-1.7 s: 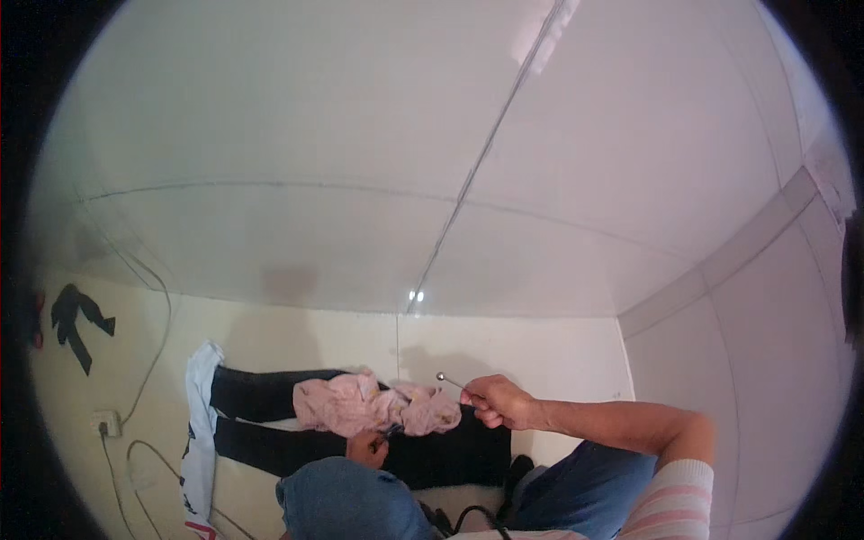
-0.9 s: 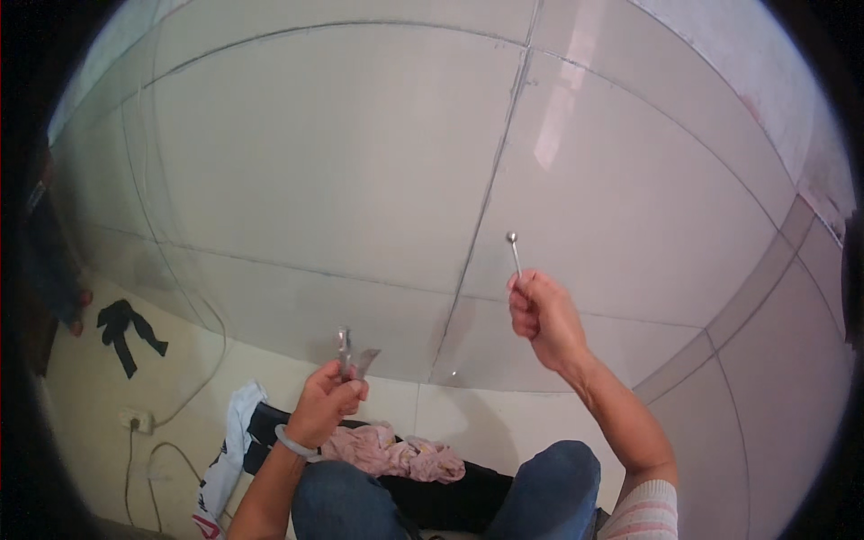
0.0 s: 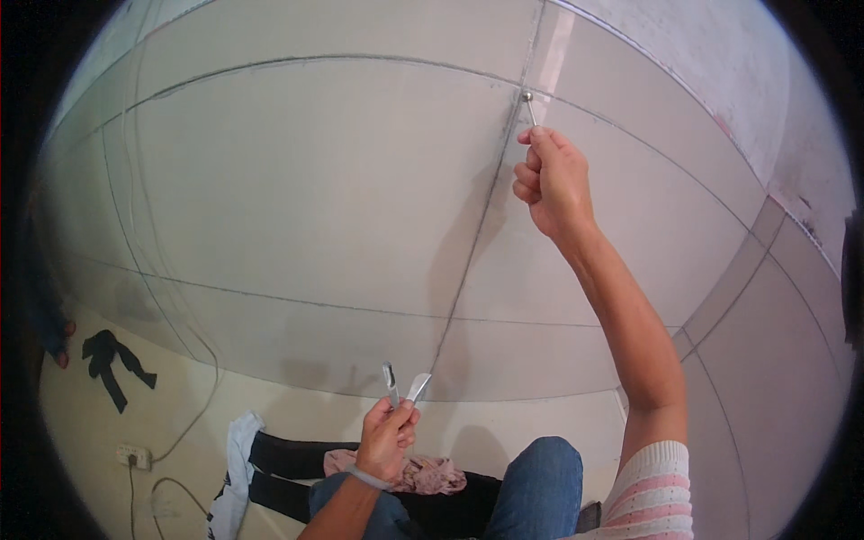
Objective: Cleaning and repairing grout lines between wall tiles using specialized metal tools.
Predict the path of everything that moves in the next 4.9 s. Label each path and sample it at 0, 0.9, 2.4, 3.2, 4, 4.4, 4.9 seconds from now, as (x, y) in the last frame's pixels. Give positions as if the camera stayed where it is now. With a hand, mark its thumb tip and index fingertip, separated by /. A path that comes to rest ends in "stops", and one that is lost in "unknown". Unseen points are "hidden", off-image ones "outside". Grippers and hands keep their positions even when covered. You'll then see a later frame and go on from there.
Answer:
ball-tipped metal grout tool: (532, 117) (514, 146) (496, 297) (521, 86) (524, 88) (560, 100) (620, 120)
narrow metal grout scraper: (391, 385) (385, 383) (376, 382) (382, 370) (381, 372) (382, 373) (397, 371)
wide angled metal scraper: (417, 387) (412, 384) (403, 380) (410, 373) (408, 371) (409, 373) (425, 373)
left hand: (408, 404)/(407, 409) (401, 400)/(401, 403) (396, 398)/(395, 402) (402, 389)/(400, 392) (400, 389)/(400, 391) (403, 391)/(401, 392) (416, 390)/(414, 391)
right hand: (534, 134)/(526, 141) (517, 167)/(514, 171) (502, 311)/(496, 323) (534, 100)/(532, 107) (540, 104)/(542, 114) (574, 116)/(574, 123) (629, 137)/(625, 141)

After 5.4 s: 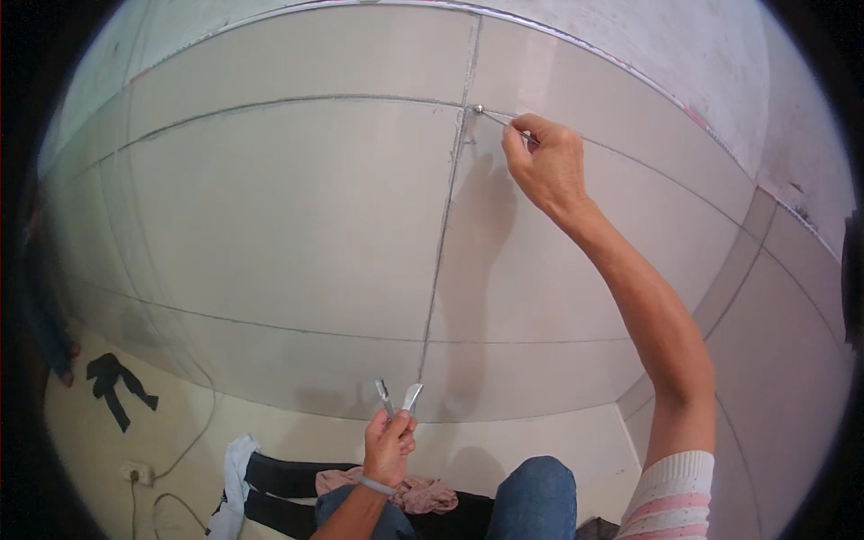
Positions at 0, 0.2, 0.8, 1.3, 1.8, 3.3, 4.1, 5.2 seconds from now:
ball-tipped metal grout tool: (501, 121) (495, 120) (514, 122) (564, 138) (608, 158) (474, 104) (360, 116) (359, 113)
right hand: (516, 133)/(514, 133) (509, 130)/(507, 129) (531, 133)/(537, 148) (580, 149)/(584, 163) (620, 171)/(622, 176) (486, 125)/(480, 131) (370, 119)/(385, 125) (371, 115)/(385, 116)

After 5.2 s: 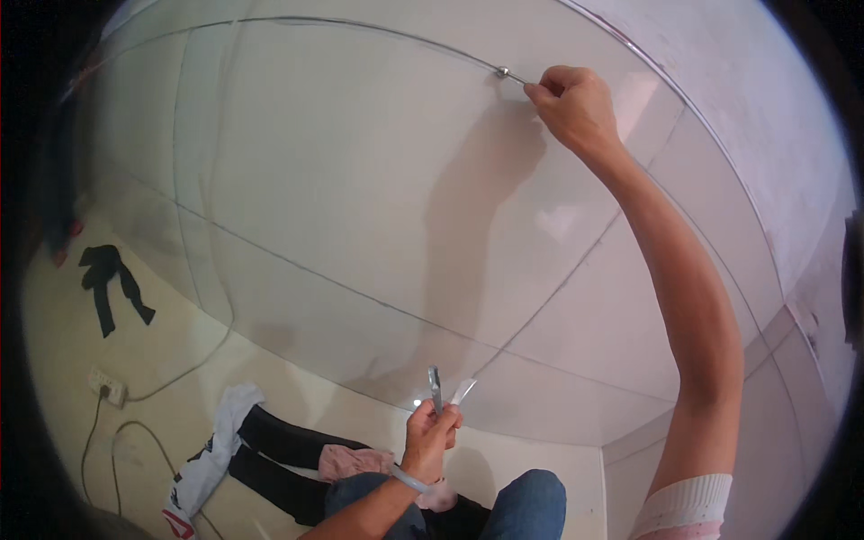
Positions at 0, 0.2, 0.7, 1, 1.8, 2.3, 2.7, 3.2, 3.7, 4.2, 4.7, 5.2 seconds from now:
ball-tipped metal grout tool: (520, 81) (549, 88) (613, 126) (637, 148) (686, 114) (678, 96) (675, 100) (655, 136) (663, 186) (575, 390) (651, 386) (628, 386)
narrow metal grout scraper: (435, 389) (436, 387) (442, 385) (447, 382) (452, 387) (448, 387) (447, 385) (447, 381) (442, 386) (501, 369) (596, 316) (691, 113)
wide angled metal scraper: (462, 391) (465, 390) (469, 389) (475, 388) (479, 391) (475, 393) (472, 389) (476, 388) (472, 394) (542, 372) (637, 374) (612, 377)
left hand: (455, 409)/(453, 412) (456, 407)/(454, 411) (461, 407)/(459, 408) (467, 405)/(463, 406) (470, 409)/(466, 412) (467, 409)/(464, 410) (465, 407)/(461, 410) (465, 405)/(463, 407) (463, 412)/(460, 414) (531, 396)/(527, 395) (599, 344)/(599, 362) (677, 114)/(680, 130)
right hand: (533, 88)/(542, 96) (563, 96)/(574, 108) (626, 137)/(634, 150) (650, 160)/(655, 172) (689, 126)/(680, 141) (683, 107)/(677, 118) (676, 115)/(674, 122) (656, 148)/(653, 156) (664, 198)/(653, 206) (557, 398)/(547, 390) (636, 381)/(627, 379) (615, 382)/(604, 388)

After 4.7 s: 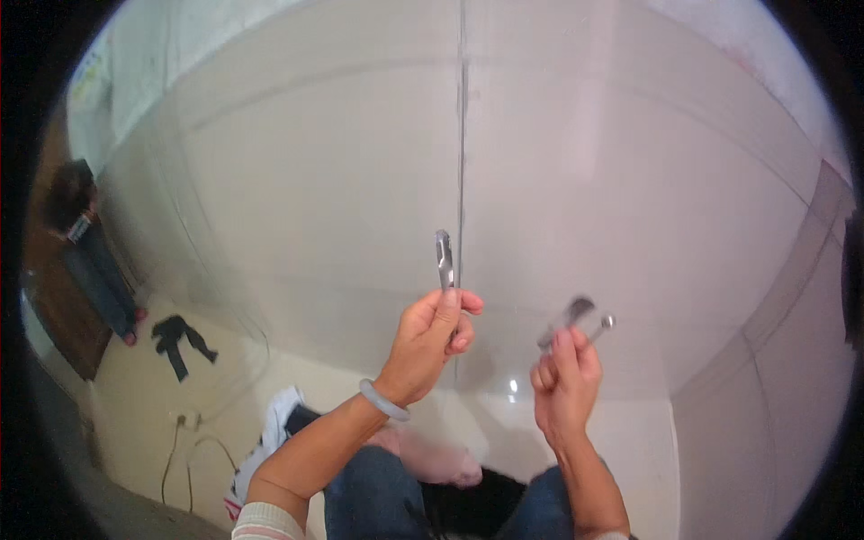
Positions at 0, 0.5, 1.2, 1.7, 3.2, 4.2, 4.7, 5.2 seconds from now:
ball-tipped metal grout tool: (595, 335) (578, 338) (578, 339) (577, 340) (576, 340) (583, 337) (586, 329) (579, 166)
narrow metal grout scraper: (444, 262) outside outside outside (480, 68) (494, 329) (501, 330) (452, 339)
wide angled metal scraper: (567, 321) (549, 328) (549, 330) (547, 332) (544, 331) (549, 324) (549, 318) (497, 319)
left hand: (455, 291)/(476, 312) (442, 7)/(433, 22) outside (462, 14)/(444, 11) (471, 82)/(472, 94) (514, 356)/(520, 360) (535, 351)/(536, 351) (492, 350)/(497, 350)
right hand: (563, 331)/(555, 329) (552, 334)/(541, 343) (550, 338)/(544, 346) (549, 340)/(544, 350) (549, 339)/(543, 349) (549, 339)/(543, 340) (551, 338)/(547, 342) (596, 178)/(602, 179)

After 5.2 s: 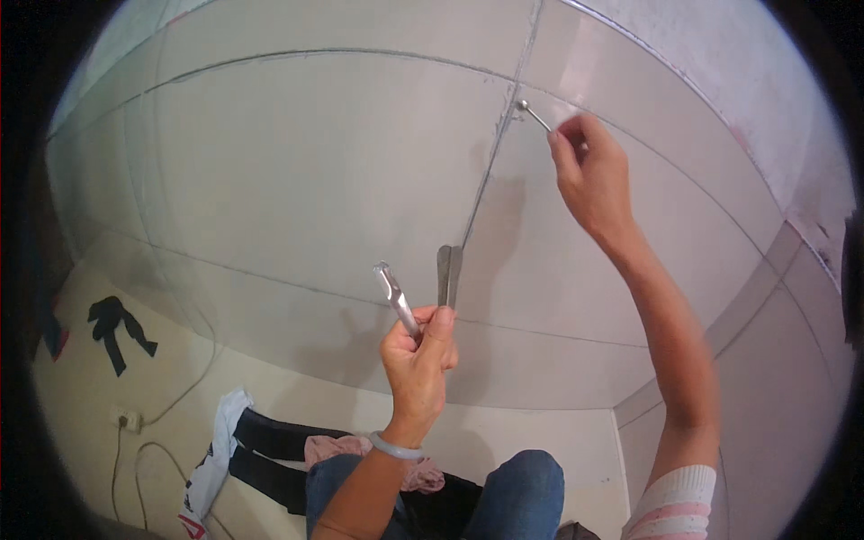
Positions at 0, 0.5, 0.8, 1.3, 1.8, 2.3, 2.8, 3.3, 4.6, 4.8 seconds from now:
ball-tipped metal grout tool: (541, 123) (512, 72) (537, 74) (543, 56) (529, 75) (552, 79) (530, 61) (521, 66) (428, 419) (421, 450)
narrow metal grout scraper: (397, 300) (375, 292) (378, 288) (366, 287) (357, 284) (358, 284) (347, 279) (344, 279) (293, 289) (275, 297)
wide angled metal scraper: (448, 278) (426, 269) (428, 266) (416, 262) (408, 260) (408, 261) (397, 254) (395, 254) (323, 272) hidden
left hand: (442, 312)/(447, 315) (419, 302)/(423, 307) (422, 299)/(423, 303) (411, 294)/(411, 302) (405, 294)/(406, 299) (403, 293)/(406, 300) (392, 288)/(397, 296) (389, 287)/(393, 295) (327, 286)/(332, 294) (301, 288)/(309, 295)
right hand: (559, 134)/(564, 137) (530, 81)/(534, 82) (556, 81)/(557, 81) (555, 67)/(559, 77) (546, 81)/(549, 87) (572, 87)/(575, 91) (543, 70)/(548, 76) (535, 76)/(539, 83) (430, 431)/(431, 428) (420, 458)/(422, 459)

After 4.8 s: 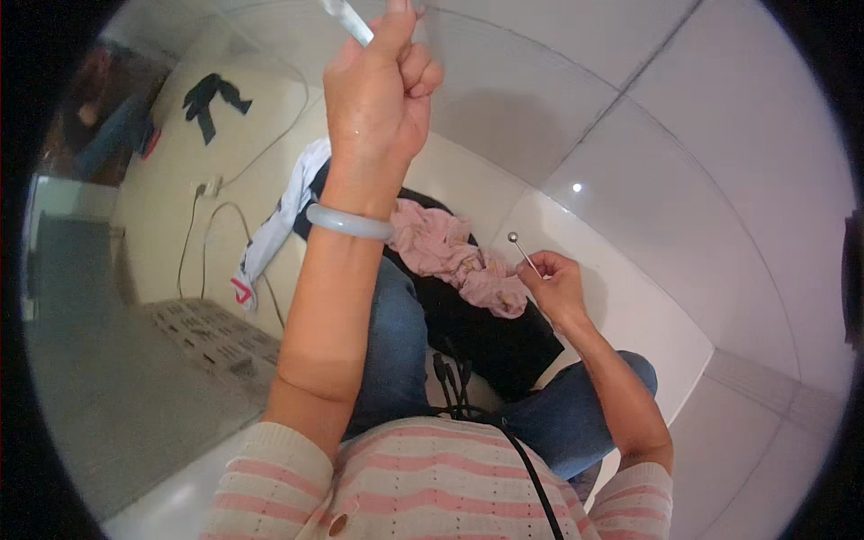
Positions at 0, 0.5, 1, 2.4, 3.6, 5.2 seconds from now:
ball-tipped metal grout tool: (528, 259) (538, 274) (520, 270) (441, 99) (275, 163) (308, 21)
narrow metal grout scraper: (350, 20) (210, 76) hidden (267, 244) (195, 289) (204, 36)
wide angled metal scraper: hidden hidden hidden (275, 223) (212, 272) (213, 35)
white garment with red trim: (277, 227) (277, 227) (277, 227) (277, 227) (269, 210) (189, 78)
left hand: (399, 5)/(418, 16) (249, 33)/(264, 41) (211, 37)/(221, 43) (280, 235)/(283, 237) (212, 285)/(211, 289) (205, 45)/(206, 49)
right hand: (522, 268)/(523, 270) (529, 284)/(536, 285) (512, 285)/(522, 274) (439, 93)/(453, 124) (274, 164)/(277, 171) (295, 32)/(300, 39)

